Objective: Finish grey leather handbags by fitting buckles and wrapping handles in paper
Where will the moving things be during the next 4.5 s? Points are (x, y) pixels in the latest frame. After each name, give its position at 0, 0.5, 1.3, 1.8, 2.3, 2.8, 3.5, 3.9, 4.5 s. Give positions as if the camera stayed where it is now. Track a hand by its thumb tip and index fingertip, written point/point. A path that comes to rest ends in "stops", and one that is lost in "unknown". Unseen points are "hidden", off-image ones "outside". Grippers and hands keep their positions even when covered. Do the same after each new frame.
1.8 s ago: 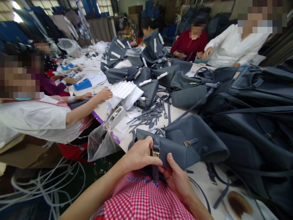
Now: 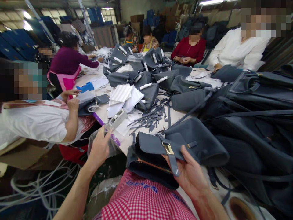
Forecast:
grey leather handbag: (153, 158) (151, 154) (149, 142) (147, 146) (147, 145) (147, 146) (148, 146) (147, 138) (149, 144)
left hand: (110, 141)/(113, 131) (143, 131)/(145, 135) (143, 112)/(141, 117) (135, 117)/(136, 115) (150, 159)/(149, 158) (150, 159)/(149, 162) (131, 136)/(133, 126) (179, 157)/(174, 154) (178, 158)/(173, 165)
right hand: (177, 145)/(170, 142) (157, 153)/(155, 146) (175, 167)/(161, 155) (154, 147)/(151, 149) (153, 149)/(148, 149) (153, 151)/(148, 150) (148, 157)/(146, 156) (145, 163)/(138, 154) (193, 155)/(183, 156)

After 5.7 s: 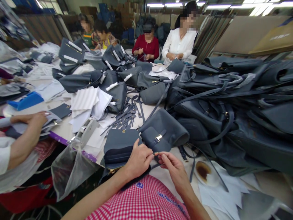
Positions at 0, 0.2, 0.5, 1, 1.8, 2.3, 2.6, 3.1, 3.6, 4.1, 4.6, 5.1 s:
grey leather handbag: (122, 155) (121, 156) (121, 155) (121, 155) (128, 171) (129, 160) (120, 148) (117, 139) (119, 154) (120, 158) (119, 152) (119, 155)
small grey leather tag with buckle: hidden hidden hidden hidden hidden hidden (126, 126) (130, 111) (130, 137) (129, 138) (130, 142) (128, 140)
left hand: (152, 155)/(152, 162) (153, 156)/(152, 163) (153, 155)/(152, 165) (158, 172)/(155, 177) (128, 145)/(127, 144) (137, 154)/(132, 145) (135, 150)/(129, 142) (121, 131)/(123, 130) (124, 133)/(128, 130) (125, 127)/(126, 130) (127, 140)/(132, 138) (128, 143)/(127, 143)
right hand: (162, 155)/(158, 155) (162, 154)/(162, 158) (159, 155)/(157, 156) (139, 138)/(142, 144) (152, 160)/(146, 161) (138, 126)/(136, 129) (126, 127)/(127, 125) (132, 110)/(134, 115) (128, 139)/(135, 142) (127, 141)/(133, 140) (128, 150)/(131, 157) (128, 144)/(135, 139)

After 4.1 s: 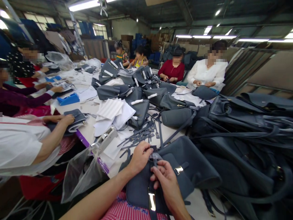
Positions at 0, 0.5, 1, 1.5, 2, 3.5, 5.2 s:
grey leather handbag: (147, 186) (149, 180) (148, 183) (148, 183) (148, 183) (148, 183) hidden
small grey leather tag with buckle: (155, 164) (157, 169) (154, 165) (154, 167) (155, 169) (154, 179) hidden
left hand: (151, 149)/(151, 153) (154, 166)/(159, 165) (155, 170)/(151, 169) (151, 175)/(149, 171) (152, 175)/(150, 173) (154, 168)/(154, 174) unknown
right hand: (153, 167)/(157, 167) (156, 179)/(155, 187) (156, 172)/(160, 167) (154, 174)/(160, 167) (158, 174)/(160, 170) (154, 187)/(158, 193) outside

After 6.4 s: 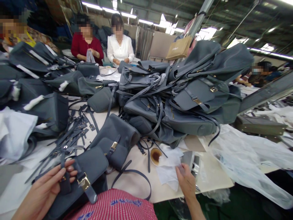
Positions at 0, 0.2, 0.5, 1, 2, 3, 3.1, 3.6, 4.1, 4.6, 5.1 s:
grey leather handbag: (78, 180) (76, 185) (73, 191) (54, 215) stops
small grey leather tag with buckle: (65, 182) (65, 185) (47, 198) (46, 211) (56, 211) (63, 206) (66, 202) (62, 210) (67, 208) (65, 210) (69, 201)
white tissue paper sheet: (172, 163) (177, 167) (118, 179) (54, 215) (57, 219) (61, 219) (65, 214) outside (66, 219) outside (74, 205)
left hand: (69, 171)/(70, 162) (68, 175)/(68, 165) (51, 178)/(54, 182) (46, 191)/(48, 188) (55, 198)/(56, 201) outside outside outside outside outside/(59, 208) (68, 184)/(70, 183)
right hand: (176, 167)/(178, 164) (178, 165)/(175, 164) (121, 174)/(118, 170) (54, 206)/(63, 191) outside/(65, 185) outside/(68, 181) outside/(69, 180) outside/(66, 183) outside/(72, 180) outside/(66, 187) (69, 212)/(79, 176)

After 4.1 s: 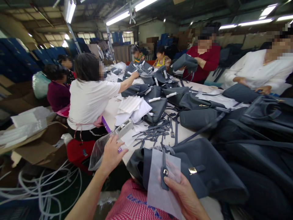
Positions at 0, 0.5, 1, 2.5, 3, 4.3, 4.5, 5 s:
small grey leather tag with buckle: (165, 175) (167, 176) (169, 173) (177, 166) (177, 168) (178, 172) (177, 171) (175, 174)
white tissue paper sheet: (164, 182) (167, 183) (173, 181) (181, 164) (180, 166) (184, 178) (179, 171) (184, 188)
left hand: (121, 148)/(125, 142) (160, 165)/(164, 170) (174, 163)/(172, 162) (177, 161)/(179, 160) (174, 159)/(176, 158) (173, 160)/(176, 161) (174, 161)/(174, 162) (175, 163)/(172, 161)
right hand: (164, 176)/(165, 160) (168, 178)/(165, 161) (173, 182)/(173, 163) (181, 180)/(178, 171) (188, 186)/(186, 178) (179, 193)/(205, 174) (176, 178)/(194, 159) (177, 182)/(179, 175)

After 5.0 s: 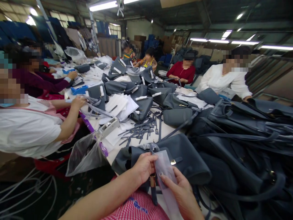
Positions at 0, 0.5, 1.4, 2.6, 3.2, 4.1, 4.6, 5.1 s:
small grey leather tag with buckle: (159, 168) (161, 172) (158, 172) (146, 168) (143, 167) (144, 168) (143, 167) (148, 171)
white tissue paper sheet: (167, 180) (162, 176) (160, 179) (145, 179) (141, 175) (141, 175) (140, 175) (147, 178)
left hand: (159, 158)/(157, 156) (158, 156)/(157, 155) (160, 161)/(156, 156) (147, 156)/(145, 156) (144, 154)/(146, 157) (146, 160)/(146, 158) (146, 158)/(148, 159) (147, 168)/(150, 165)
right hand: (162, 175)/(163, 169) (167, 182)/(164, 174) (162, 191)/(157, 177) (147, 154)/(148, 159) (146, 154)/(147, 156) (147, 155)/(149, 161) (148, 155)/(148, 157) (149, 152)/(151, 158)

